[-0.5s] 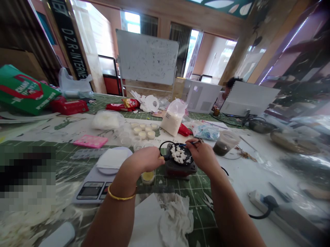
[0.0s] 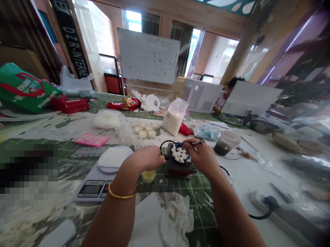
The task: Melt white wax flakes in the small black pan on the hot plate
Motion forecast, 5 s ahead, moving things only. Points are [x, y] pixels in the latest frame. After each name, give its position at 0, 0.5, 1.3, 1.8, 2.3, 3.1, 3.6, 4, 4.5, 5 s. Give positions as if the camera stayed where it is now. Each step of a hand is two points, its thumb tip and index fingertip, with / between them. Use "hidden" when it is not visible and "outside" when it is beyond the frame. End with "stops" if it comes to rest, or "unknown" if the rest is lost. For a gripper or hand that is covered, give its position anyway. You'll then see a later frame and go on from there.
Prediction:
thin blue stirring spatula: [188, 144] [194, 146] [200, 149] [198, 147] [197, 148] [195, 147] [197, 148] [197, 150] [197, 150] [195, 149]
right hand: [188, 144]/[185, 144] [192, 146]/[190, 149] [200, 148]/[197, 153] [199, 146]/[197, 151] [195, 147]/[193, 153] [197, 145]/[195, 149] [198, 146]/[196, 151] [196, 147]/[195, 153] stops

